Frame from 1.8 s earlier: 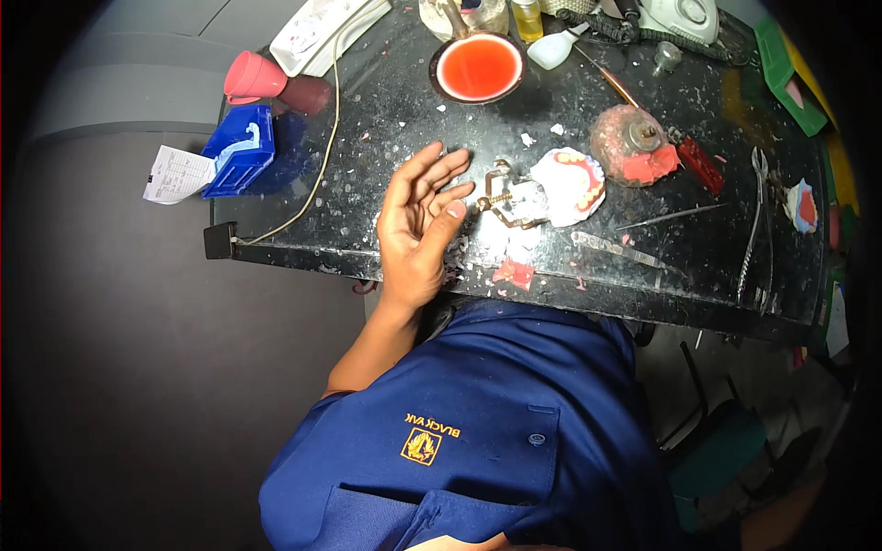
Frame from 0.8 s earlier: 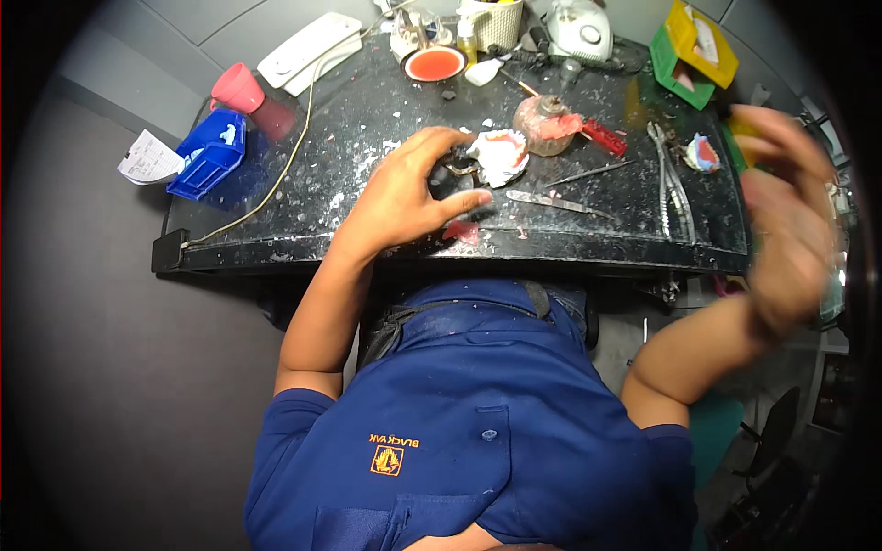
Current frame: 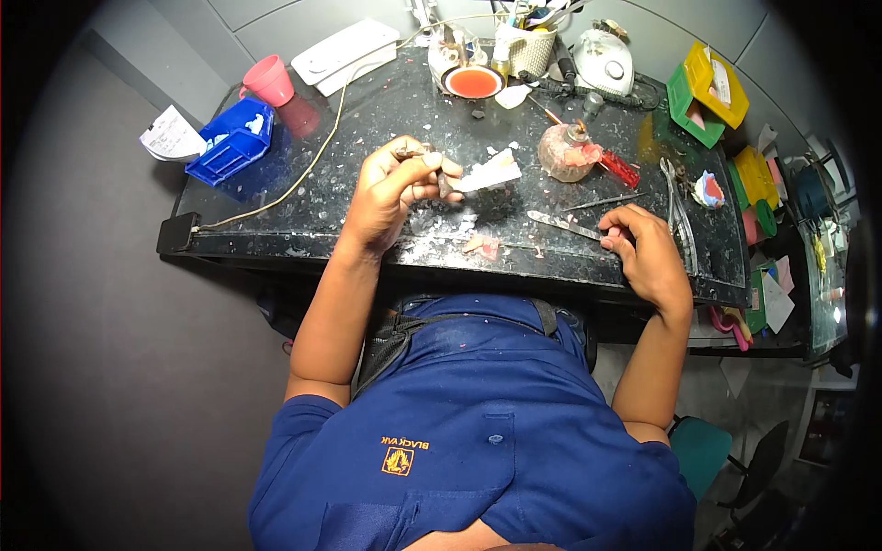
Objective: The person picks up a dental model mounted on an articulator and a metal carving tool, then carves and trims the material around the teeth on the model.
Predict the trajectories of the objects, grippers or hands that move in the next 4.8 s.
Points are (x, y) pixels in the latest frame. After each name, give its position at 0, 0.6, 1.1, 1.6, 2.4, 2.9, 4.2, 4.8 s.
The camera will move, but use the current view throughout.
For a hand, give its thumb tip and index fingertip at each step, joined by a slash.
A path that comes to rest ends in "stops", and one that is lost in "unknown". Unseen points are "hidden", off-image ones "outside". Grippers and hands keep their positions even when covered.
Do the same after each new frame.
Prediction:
dental model on metal articulator: (482, 175) (493, 195) (494, 233) (479, 260) (469, 231) (471, 232) (469, 248) (475, 249)
flat metal carving knife: (573, 227) (579, 230) (654, 214) (547, 280) (536, 304) (533, 302) (549, 292) (542, 314)
left hand: (434, 156)/(431, 161) (454, 199)/(435, 169) (457, 215)/(448, 183) (458, 228)/(457, 198) (461, 236)/(420, 216) (488, 249)/(436, 224) (465, 253)/(448, 215) (448, 247)/(439, 211)
right hand: (609, 238)/(609, 231) (615, 234)/(611, 225) (625, 218)/(627, 207) (524, 273)/(530, 251) (512, 271)/(509, 256) (514, 268)/(512, 253) (516, 284)/(519, 268) (510, 290)/(510, 273)

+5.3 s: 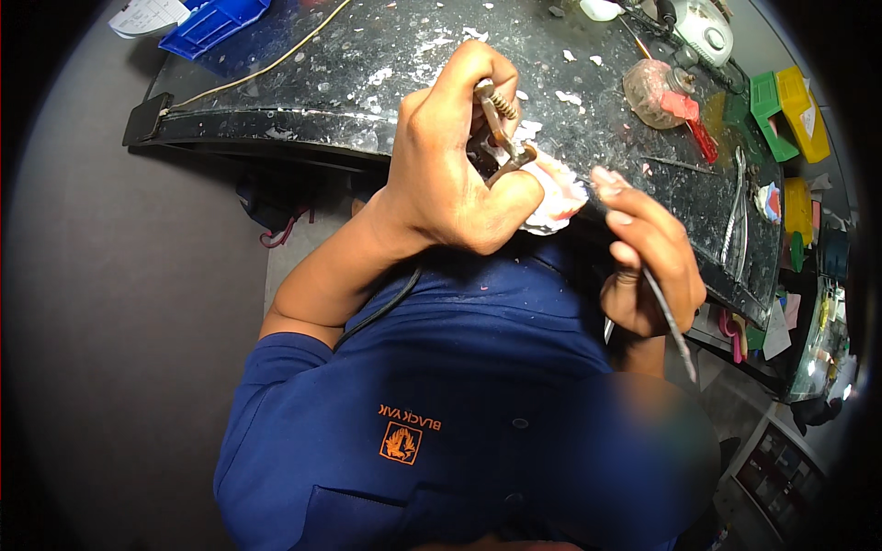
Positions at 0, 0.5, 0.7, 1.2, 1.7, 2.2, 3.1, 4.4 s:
dental model on metal articulator: (549, 187) (546, 161) (543, 146) (533, 143) (539, 144) (537, 146) (534, 184) (535, 182)
flat metal carving knife: (652, 282) (631, 284) (618, 281) (615, 280) (615, 281) (624, 282) (623, 290) (649, 282)
left hand: (491, 157)/(501, 108) (503, 130)/(482, 94) (507, 141)/(477, 102) (518, 166)/(476, 120) (561, 171)/(495, 126) (512, 150)/(485, 105) (508, 129)/(479, 100) (521, 119)/(510, 86)
right hand: (615, 237)/(618, 209) (580, 224)/(594, 200) (573, 217)/(585, 197) (572, 222)/(584, 196) (576, 213)/(585, 196) (580, 214)/(586, 199) (579, 229)/(584, 214) (596, 236)/(605, 206)

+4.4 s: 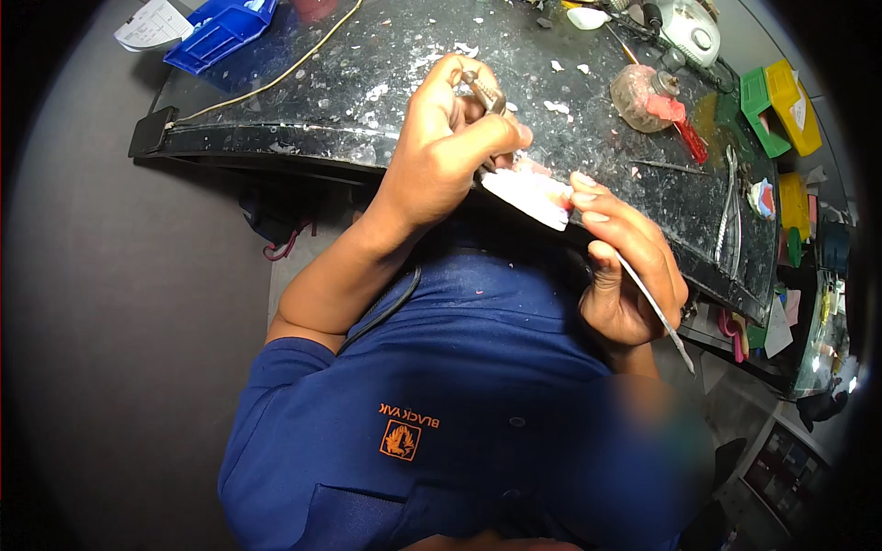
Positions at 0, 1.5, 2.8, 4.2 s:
dental model on metal articulator: (525, 190) (586, 185) (562, 181) (562, 181)
flat metal carving knife: (637, 280) (642, 261) (670, 238) (673, 236)
left hand: (509, 130)/(498, 99) (583, 242)/(550, 75) (566, 245)/(584, 108) (561, 242)/(590, 121)
right hand: (583, 238)/(591, 209) (579, 233)/(631, 177) (631, 208)/(618, 179) (629, 203)/(616, 179)

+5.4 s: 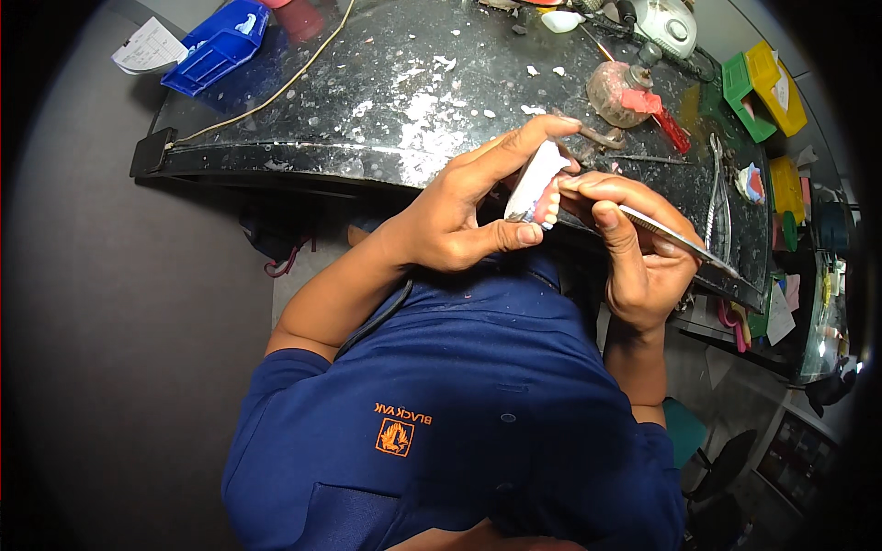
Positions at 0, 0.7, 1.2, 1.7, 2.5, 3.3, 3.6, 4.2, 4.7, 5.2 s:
dental model on metal articulator: (539, 182) (538, 180) (536, 169) (536, 171) (533, 162) (523, 152) (524, 152) (525, 155) (527, 154) (530, 169)
flat metal carving knife: (650, 223) (653, 219) (668, 238) (622, 254) (680, 234) (603, 252) (599, 258) (605, 254) (639, 238) (654, 226)
left hand: (541, 239)/(563, 122) (543, 238)/(563, 120) (558, 238)/(530, 122) (551, 219)/(522, 130) (558, 212)/(524, 129) (515, 167)/(501, 141) (516, 171)/(504, 141) (513, 172)/(509, 141) (517, 176)/(503, 134) (549, 213)/(526, 135)
right hand: (600, 201)/(587, 182) (601, 202)/(591, 181) (617, 211)/(616, 192) (575, 200)/(583, 184) (643, 192)/(626, 177) (556, 194)/(569, 162) (560, 191)/(564, 164) (563, 187)/(567, 168) (593, 190)/(598, 173) (609, 190)/(594, 175)

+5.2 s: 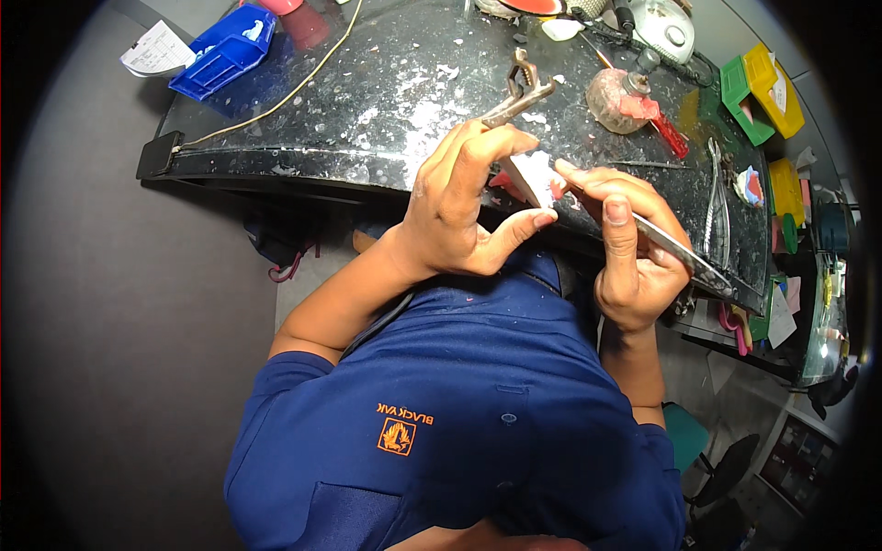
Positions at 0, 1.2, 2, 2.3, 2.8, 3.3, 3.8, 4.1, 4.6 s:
dental model on metal articulator: (531, 175) (525, 169) (522, 169) (522, 169) (520, 169) (508, 173) (507, 198) stops
flat metal carving knife: (650, 229) (670, 208) (622, 264) (620, 264) (622, 261) (639, 246) (615, 268) stops
left hand: (549, 218)/(526, 142) (539, 213)/(532, 142) (543, 209)/(515, 134) (545, 209)/(515, 133) (540, 208)/(518, 133) (523, 194)/(529, 120) (500, 189)/(544, 151) (497, 188)/(541, 151) (505, 190)/(544, 155)
right hand: (606, 194)/(592, 180) (639, 196)/(624, 188) (576, 212)/(578, 192) (575, 210)/(577, 191) (575, 210)/(579, 197) (586, 208)/(583, 199) (554, 233)/(556, 217) stops

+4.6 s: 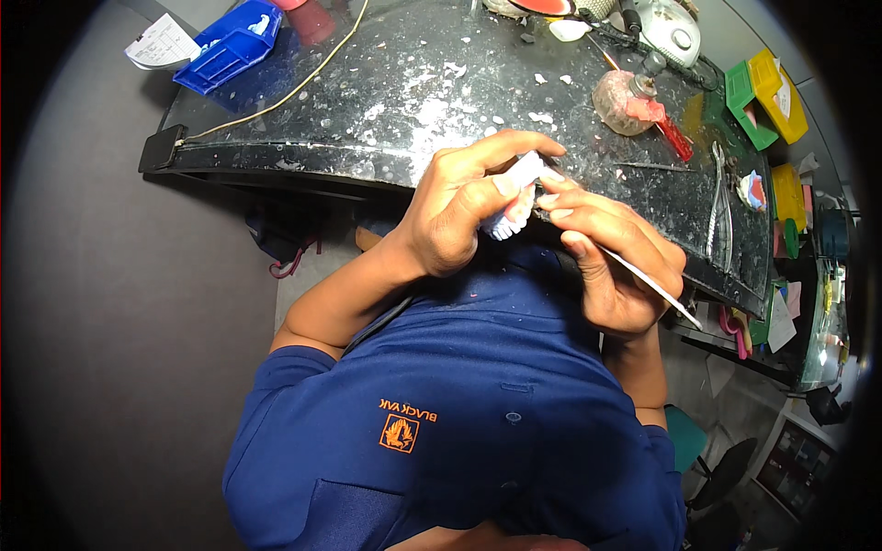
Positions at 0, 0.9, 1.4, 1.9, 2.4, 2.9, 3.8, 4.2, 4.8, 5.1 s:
dental model on metal articulator: (517, 197) (532, 165) (527, 169) (527, 169) (532, 169) (525, 168) (519, 167) (519, 165) (513, 153) (519, 159)
flat metal carving knife: (623, 263) (677, 243) (621, 279) (614, 280) (612, 277) (652, 254) (607, 270) (612, 273) (629, 257) (651, 270)
left hand: (512, 188)/(550, 154) (543, 198)/(521, 128) (550, 211)/(501, 139) (548, 208)/(498, 137) (538, 196)/(504, 145) (546, 198)/(498, 153) (541, 201)/(497, 157) (540, 201)/(498, 155) (524, 182)/(477, 139) (538, 193)/(492, 153)
right hand: (559, 231)/(561, 216) (629, 207)/(632, 185) (572, 218)/(579, 192) (575, 215)/(578, 187) (582, 200)/(584, 181) (611, 190)/(622, 170) (572, 205)/(574, 182) (562, 212)/(570, 189) (583, 213)/(582, 199) (604, 223)/(609, 197)

